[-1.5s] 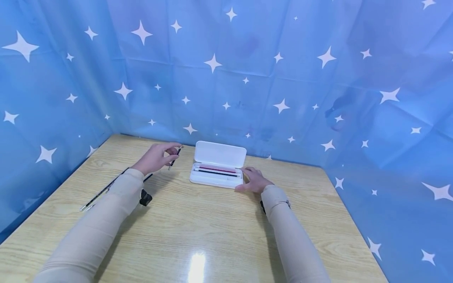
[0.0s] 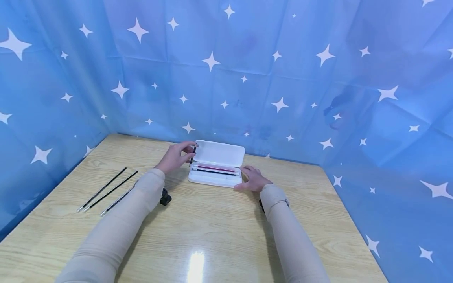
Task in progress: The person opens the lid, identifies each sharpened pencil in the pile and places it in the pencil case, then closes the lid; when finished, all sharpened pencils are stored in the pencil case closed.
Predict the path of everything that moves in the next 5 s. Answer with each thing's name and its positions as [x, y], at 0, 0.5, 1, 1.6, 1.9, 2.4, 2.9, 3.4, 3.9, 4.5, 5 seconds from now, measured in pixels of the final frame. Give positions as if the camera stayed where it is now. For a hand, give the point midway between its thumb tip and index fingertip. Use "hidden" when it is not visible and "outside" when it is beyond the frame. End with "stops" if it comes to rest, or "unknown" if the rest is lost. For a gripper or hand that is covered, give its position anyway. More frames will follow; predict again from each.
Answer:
short black pencil: [193, 155] [195, 156] [197, 160] [200, 163] [208, 172] [208, 172] [208, 172] [208, 172] [208, 172] [208, 172] hidden
left hand: [201, 150] [204, 152] [206, 156] [211, 160] [209, 159] [202, 143] [204, 146] [202, 150] [202, 152] [201, 159] [204, 164]
right hand: [242, 176] [242, 176] [242, 177] [242, 177] [242, 177] [242, 177] [242, 177] [242, 177] [250, 163] [245, 166] [243, 171]

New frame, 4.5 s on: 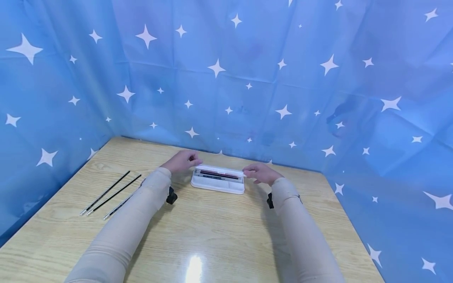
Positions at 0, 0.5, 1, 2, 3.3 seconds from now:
left hand: [205, 164] [207, 168] [206, 173] stops
right hand: [249, 171] [246, 176] [243, 179] stops

